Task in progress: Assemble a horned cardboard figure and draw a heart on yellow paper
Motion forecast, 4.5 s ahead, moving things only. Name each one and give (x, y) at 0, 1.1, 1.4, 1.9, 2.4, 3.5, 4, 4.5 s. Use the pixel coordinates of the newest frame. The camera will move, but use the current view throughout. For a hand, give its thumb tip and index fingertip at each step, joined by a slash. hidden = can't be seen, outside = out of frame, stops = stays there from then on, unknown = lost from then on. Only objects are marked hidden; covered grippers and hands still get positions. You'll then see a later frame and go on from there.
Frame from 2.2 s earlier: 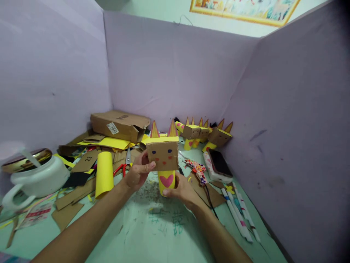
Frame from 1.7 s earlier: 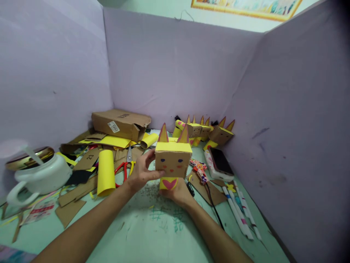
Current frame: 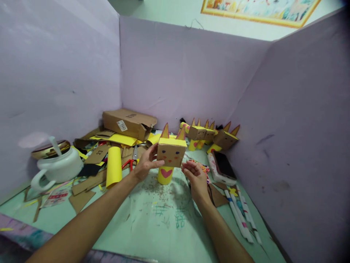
horned cardboard figure with pink heart: (170, 156) (172, 156) (172, 156) (174, 154) (199, 158) (189, 164) stops
short yellow tube: (154, 139) (154, 139) (154, 139) (154, 139) (154, 139) (160, 136) (158, 148) (155, 146)
left hand: (164, 163)/(164, 144) (140, 144)/(136, 139) (152, 158)/(154, 154) (155, 162)/(160, 161) (145, 149)/(148, 149) (163, 140)/(160, 136) (158, 141)/(163, 144) (156, 154)/(154, 144)
right hand: (184, 168)/(187, 163) (192, 164)/(194, 161) (167, 167)/(196, 152) (158, 155)/(194, 151) (212, 159)/(208, 146) (202, 169)/(195, 154) (203, 166)/(199, 154) (198, 168)/(197, 153)

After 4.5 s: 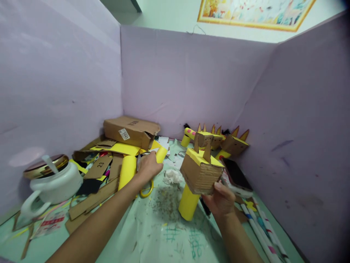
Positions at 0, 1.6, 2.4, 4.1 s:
horned cardboard figure with pink heart: (200, 178) (198, 132) (181, 130) (175, 132)
short yellow tube: (161, 155) (161, 162) stops
long yellow paper-covered tube: (127, 172) (121, 181) (135, 162) (184, 216)
left hand: (163, 164)/(159, 154) (134, 161)/(124, 153) (139, 154)/(126, 145) (192, 206)/(187, 202)
right hand: (214, 182)/(210, 164) (206, 135)/(209, 124) (181, 133)/(193, 128) unknown

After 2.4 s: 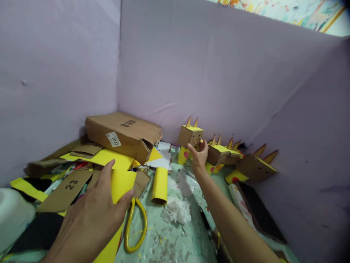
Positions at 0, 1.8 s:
horned cardboard figure with pink heart: (189, 140) (191, 155)
left hand: (128, 182)/(111, 162) outside

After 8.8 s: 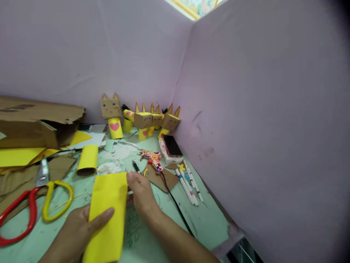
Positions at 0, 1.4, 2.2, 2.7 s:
long yellow paper-covered tube: (107, 217) (104, 229) (101, 229) (103, 232)
blue heart cutout: hidden (107, 219) (107, 201) (110, 203)
left hand: (121, 210)/(115, 216) (122, 209)/(120, 212) (113, 205)/(113, 217) (111, 205)/(112, 204)

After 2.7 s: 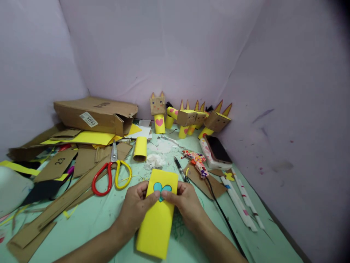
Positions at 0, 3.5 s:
long yellow paper-covered tube: (157, 213) (161, 200)
right hand: (160, 194)/(161, 190) (164, 186)/(164, 194)

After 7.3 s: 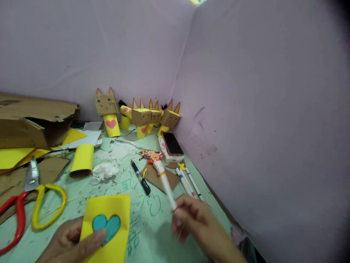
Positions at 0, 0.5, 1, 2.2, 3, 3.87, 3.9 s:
long yellow paper-covered tube: hidden (99, 261) (72, 250) (94, 250) (98, 249) (94, 248) (94, 247)
blue heart cutout: hidden (99, 245) (68, 217) (96, 224) (102, 219) stops
white marker with red tip: (167, 188) (93, 205) (86, 215) (122, 207) (136, 199) (140, 204) (140, 205)
white marker cap: (176, 210) (164, 220) (153, 230) hidden hidden hidden hidden
right hand: (174, 208)/(176, 212) (118, 262)/outside (150, 229)/(149, 233) (121, 222)/(118, 211) (111, 207)/(128, 195) (108, 210)/(112, 215) (108, 210)/(113, 215)

